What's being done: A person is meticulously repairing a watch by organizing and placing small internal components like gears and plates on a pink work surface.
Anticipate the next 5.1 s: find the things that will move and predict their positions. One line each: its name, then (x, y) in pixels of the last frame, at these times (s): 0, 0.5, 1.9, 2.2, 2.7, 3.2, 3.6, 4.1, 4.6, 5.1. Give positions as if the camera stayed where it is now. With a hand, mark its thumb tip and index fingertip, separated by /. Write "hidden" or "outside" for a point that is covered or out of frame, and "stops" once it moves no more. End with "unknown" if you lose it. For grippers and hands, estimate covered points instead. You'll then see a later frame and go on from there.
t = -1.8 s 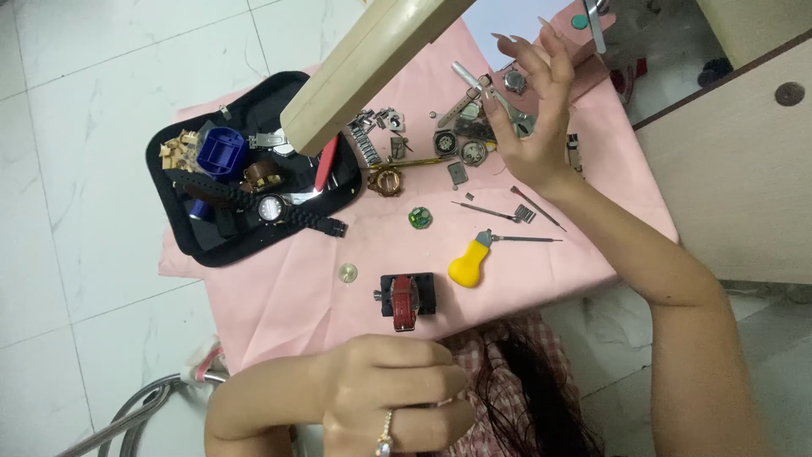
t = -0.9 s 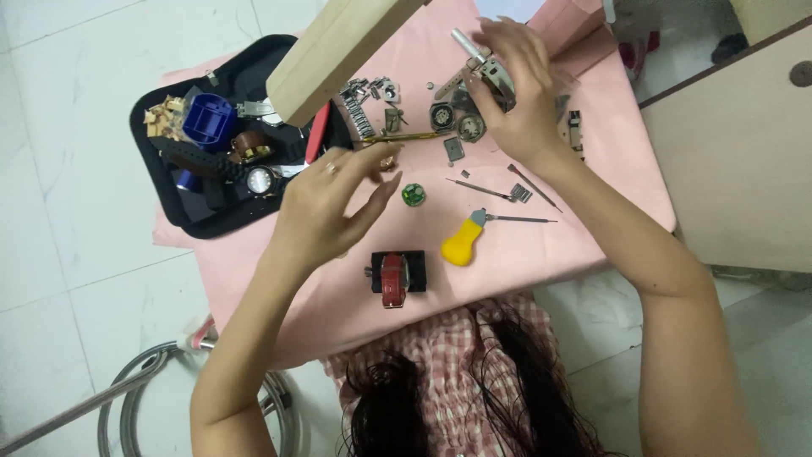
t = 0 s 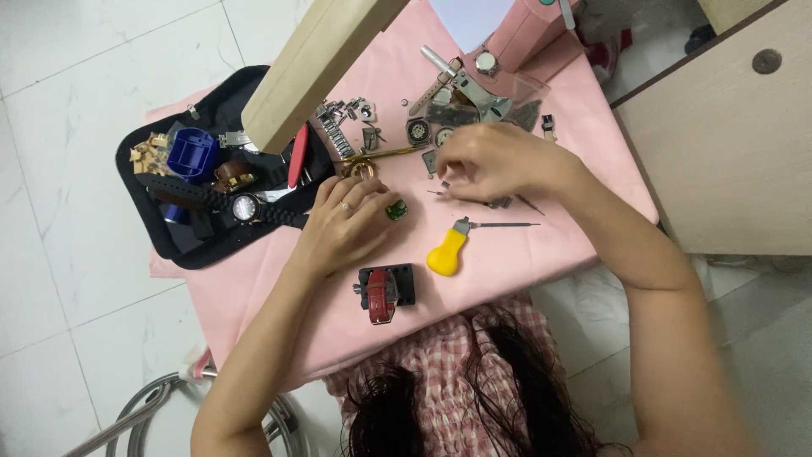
thin metal precision screwdriver: (444, 196) (449, 198) hidden hidden hidden (492, 117) (448, 82) (447, 132) stops
left hand: (397, 228)/(395, 198) (386, 210)/(392, 194) (398, 226)/(391, 199) (390, 286)/(397, 244) unknown
right hand: (443, 195)/(447, 178) (456, 207)/(455, 194) (435, 131)/(431, 115) (438, 127)/(436, 109) (446, 123)/(446, 113) (470, 87)/(451, 110) (443, 120)/(433, 78) (429, 130)/(441, 144) (426, 130)/(440, 143) (423, 132)/(436, 145)

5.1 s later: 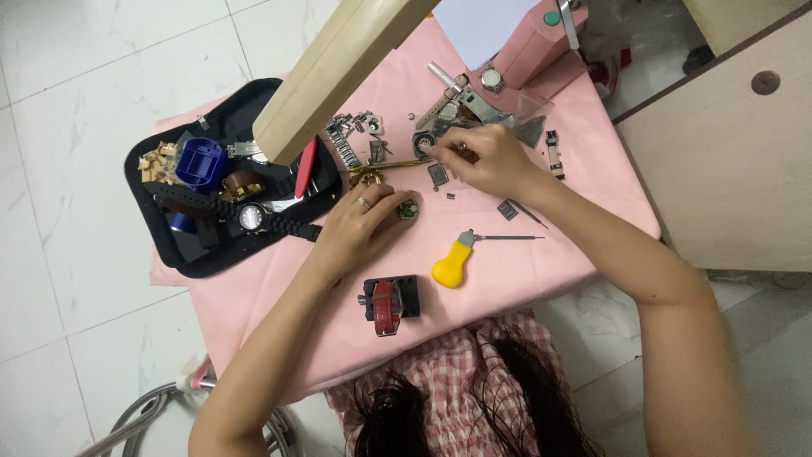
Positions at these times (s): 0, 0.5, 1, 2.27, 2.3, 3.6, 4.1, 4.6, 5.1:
thin metal precision screwdriver: (450, 150) (450, 151) (450, 151) (471, 128) (473, 127) (514, 59) (505, 75) (445, 144) (440, 146)
left hand: (406, 221)/(409, 194) (407, 220)/(413, 198) (412, 231)/(414, 198) (397, 216)/(397, 180) (392, 209)/(390, 176) (354, 169)/(349, 132) (406, 228)/(419, 199) (398, 217)/(406, 195) (400, 219)/(402, 201)
right hand: (429, 146)/(441, 158) (429, 147)/(443, 160) (430, 147)/(440, 160) (453, 119)/(449, 137) (458, 116)/(455, 135) (509, 50)/(502, 54) (504, 65)/(489, 82) (434, 136)/(435, 149) (430, 138)/(432, 151)

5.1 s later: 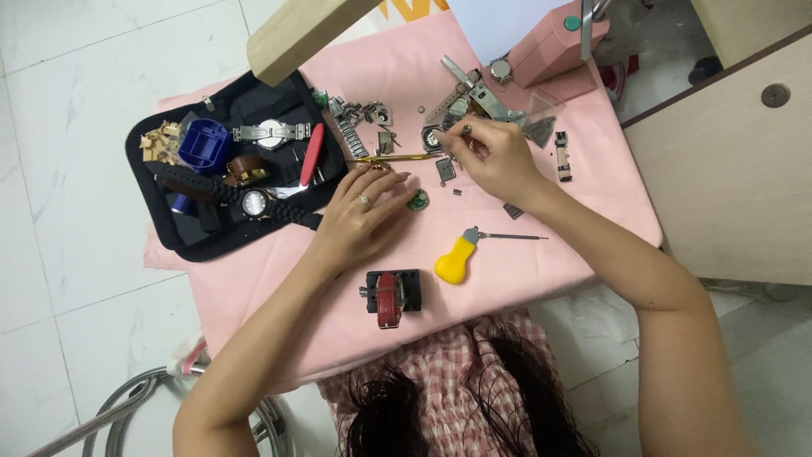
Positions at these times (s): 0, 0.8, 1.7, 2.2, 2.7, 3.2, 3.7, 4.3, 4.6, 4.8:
round green watch movement: (417, 199) (418, 199) (430, 178) stops
left hand: (408, 213)/(411, 195) (407, 213)/(410, 197) (416, 192)/(425, 172) (418, 197)/(426, 174) (419, 197)/(428, 183) stops

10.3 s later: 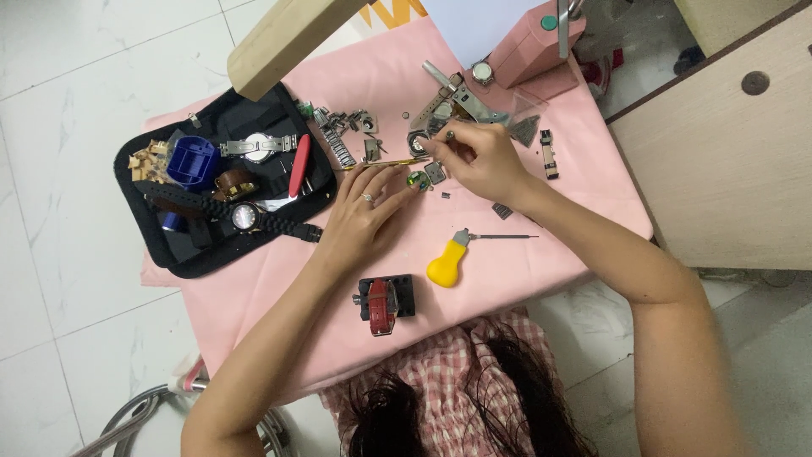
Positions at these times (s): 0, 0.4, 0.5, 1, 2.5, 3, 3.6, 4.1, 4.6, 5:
thin metal precision screwdriver: (439, 146) (443, 147) (439, 160) (441, 247) stops
thin metal precision screwdriver: (504, 236) (504, 236) (504, 236) (504, 236) (455, 135) (446, 149) stops
right hand: (425, 140)/(434, 154) (425, 148)/(435, 163) (426, 168)/(433, 180) (428, 205)/(428, 199) (442, 131)/(439, 137) (442, 140)/(438, 147) stops

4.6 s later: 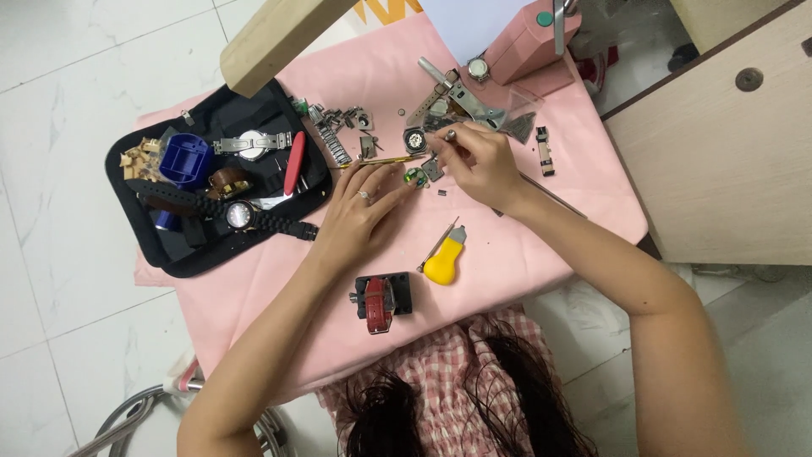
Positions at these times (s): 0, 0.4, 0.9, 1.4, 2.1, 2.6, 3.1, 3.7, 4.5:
thin metal precision screwdriver: (440, 146) (442, 145) (443, 145) (441, 145) (443, 143) (449, 140) (452, 186) (445, 216) (445, 216)
right hand: (434, 138)/(432, 148) (435, 138)/(434, 146) (434, 137)/(437, 147) (434, 137)/(435, 148) (436, 138)/(443, 149) (439, 134)/(443, 144) (439, 191)/(453, 185) (531, 175)/(533, 169) (510, 188)/(511, 185)

